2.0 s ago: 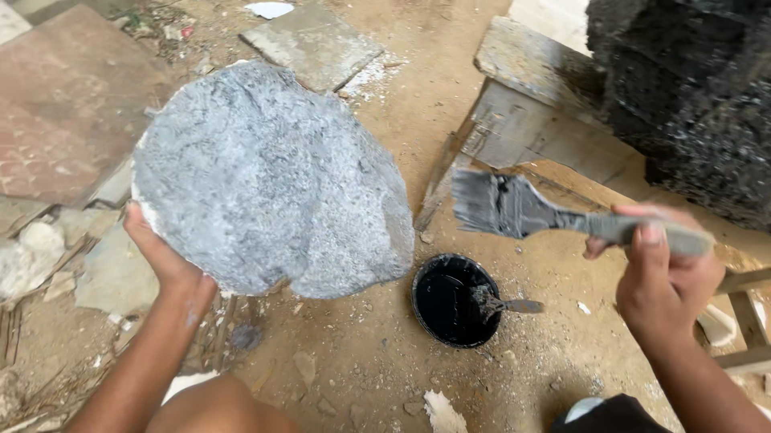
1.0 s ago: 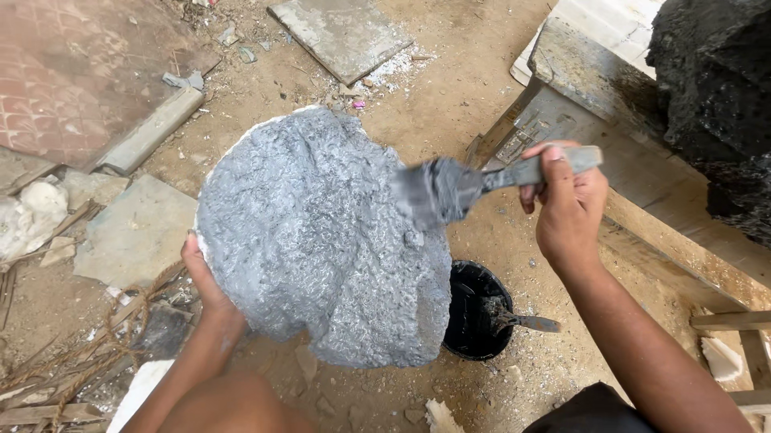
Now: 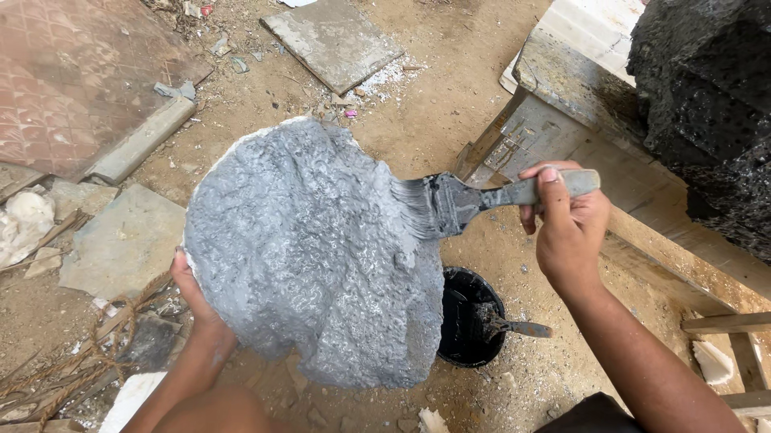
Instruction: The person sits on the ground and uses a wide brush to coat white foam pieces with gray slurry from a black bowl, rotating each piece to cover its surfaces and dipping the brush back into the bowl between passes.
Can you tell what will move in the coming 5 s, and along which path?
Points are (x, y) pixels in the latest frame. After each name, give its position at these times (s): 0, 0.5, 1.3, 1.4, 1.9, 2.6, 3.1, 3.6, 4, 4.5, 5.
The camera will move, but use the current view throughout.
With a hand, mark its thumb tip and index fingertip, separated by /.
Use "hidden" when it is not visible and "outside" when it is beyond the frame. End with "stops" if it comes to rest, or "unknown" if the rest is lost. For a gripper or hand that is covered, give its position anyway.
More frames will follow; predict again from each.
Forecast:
gray-coated foam rock: (316, 253) (310, 248) (298, 227) (299, 226) (299, 222) (282, 220) (279, 220) (279, 225) (265, 230) (261, 228) (259, 218)
wide paintbrush: (492, 197) (516, 207) (499, 228) (524, 215) (493, 246) (467, 261) (504, 248) (554, 221) (510, 235) (523, 240) (499, 249)
left hand: (177, 252)/(222, 224) (172, 255)/(221, 225) (163, 264)/(214, 223) (164, 264)/(213, 222) (164, 256)/(211, 217) (150, 256)/(190, 221) (129, 266)/(179, 225) (117, 287)/(178, 234) (103, 294)/(162, 233) stops
right hand: (560, 171)/(538, 180) (576, 174)/(550, 189) (569, 192)/(545, 203) (567, 195)/(545, 203) (520, 228)/(507, 227) (463, 271)/(465, 262) (524, 231)/(509, 236) (591, 196)/(566, 208) (587, 206)/(563, 216) (594, 213)/(567, 222) (562, 222)/(539, 226)

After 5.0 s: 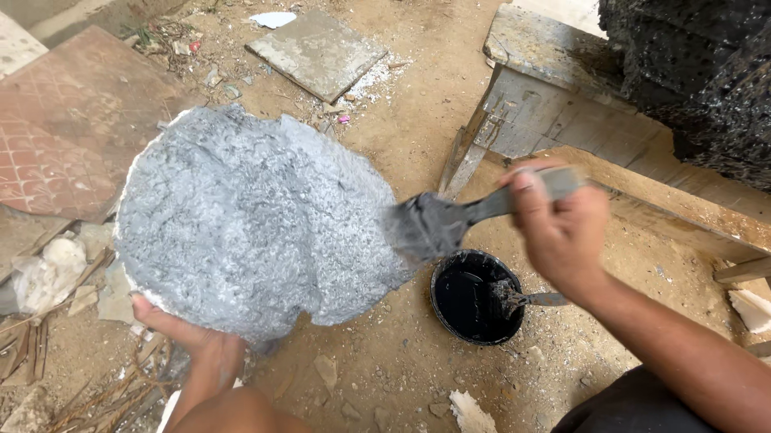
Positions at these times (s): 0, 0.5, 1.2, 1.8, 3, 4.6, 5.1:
gray-coated foam rock: (259, 223) (257, 220) (260, 223) (263, 227) (243, 225) (223, 174) hidden
wide paintbrush: (476, 210) (482, 208) (451, 233) (501, 210) (480, 221) (671, 132) (741, 400)
left hand: (128, 307)/(174, 254) (125, 309)/(173, 258) (129, 304)/(177, 259) (124, 305)/(175, 254) (120, 304)/(156, 264) (26, 186)/(74, 147) unknown
right hand: (528, 174)/(510, 183) (529, 177)/(509, 185) (500, 202)/(483, 208) (534, 183)/(514, 194) (548, 179)/(526, 191) outside/(735, 152) outside

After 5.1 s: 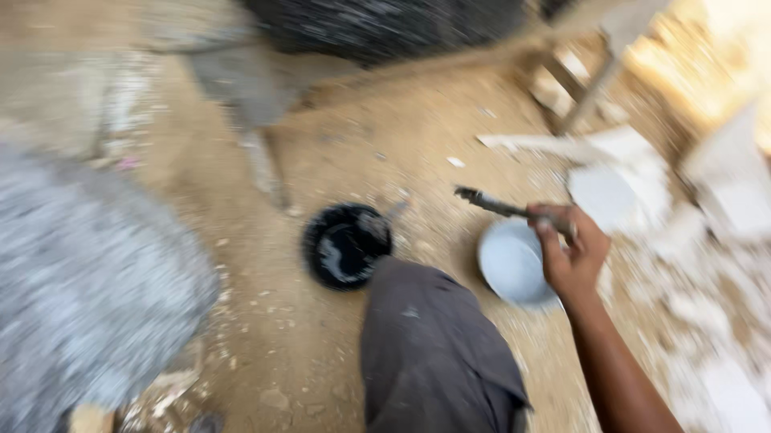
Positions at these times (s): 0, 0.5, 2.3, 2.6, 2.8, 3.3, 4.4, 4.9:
gray-coated foam rock: hidden hidden hidden (48, 246) (45, 284) (122, 357) (165, 330) (178, 334)
wide paintbrush: (512, 210) (552, 281) (572, 307) (545, 206) (430, 160) (68, 198) (25, 315) (135, 215)
right hand: (545, 220)/(541, 215) (583, 268)/(578, 273) (605, 331)/(596, 314) (597, 214)/(586, 210) (479, 139)/(467, 142) (37, 115)/(67, 131) (33, 292)/(47, 275) (146, 183)/(159, 183)

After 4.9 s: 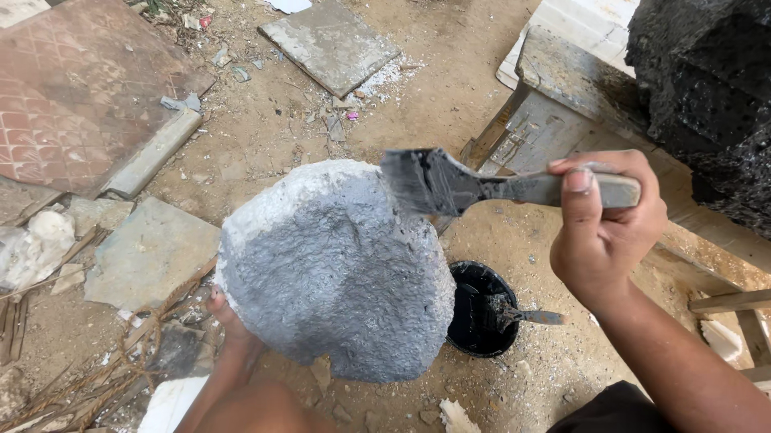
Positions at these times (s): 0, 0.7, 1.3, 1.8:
gray-coated foam rock: (337, 269) (360, 281) (352, 275) (343, 268)
wide paintbrush: (506, 188) (450, 222) (468, 224) (491, 200)
left hand: (215, 285)/(251, 242) (244, 271)/(278, 249) (249, 273)/(271, 245) (230, 275)/(260, 245)
right hand: (559, 179)/(548, 182) (500, 245)/(478, 248) (477, 261)/(472, 254) (553, 209)/(541, 231)

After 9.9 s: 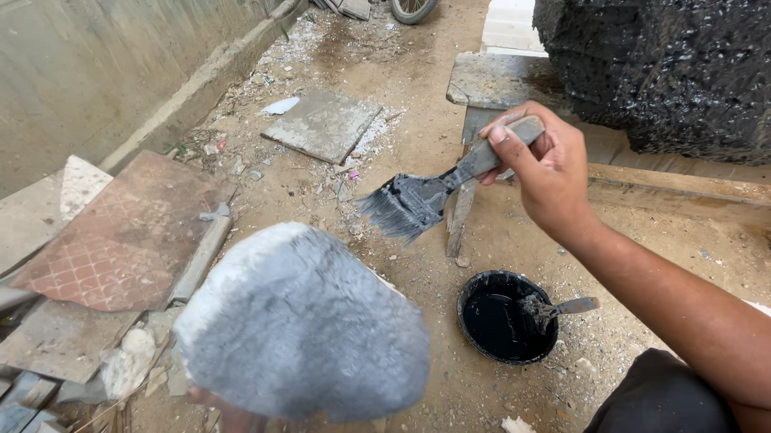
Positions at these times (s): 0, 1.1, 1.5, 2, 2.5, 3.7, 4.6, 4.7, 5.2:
gray-coated foam rock: hidden (240, 134) (284, 140) (294, 253) (368, 330) hidden hidden (368, 281) (364, 257)
wide paintbrush: (452, 178) (414, 267) (424, 250) (455, 236) (495, 206) outside outside outside hidden
right hand: (493, 139)/(487, 141) (407, 199)/(392, 215) (417, 205)/(405, 195) (446, 238)/(421, 217) (487, 223)/(455, 220) outside outside outside/(748, 340) (652, 345)/(640, 340)

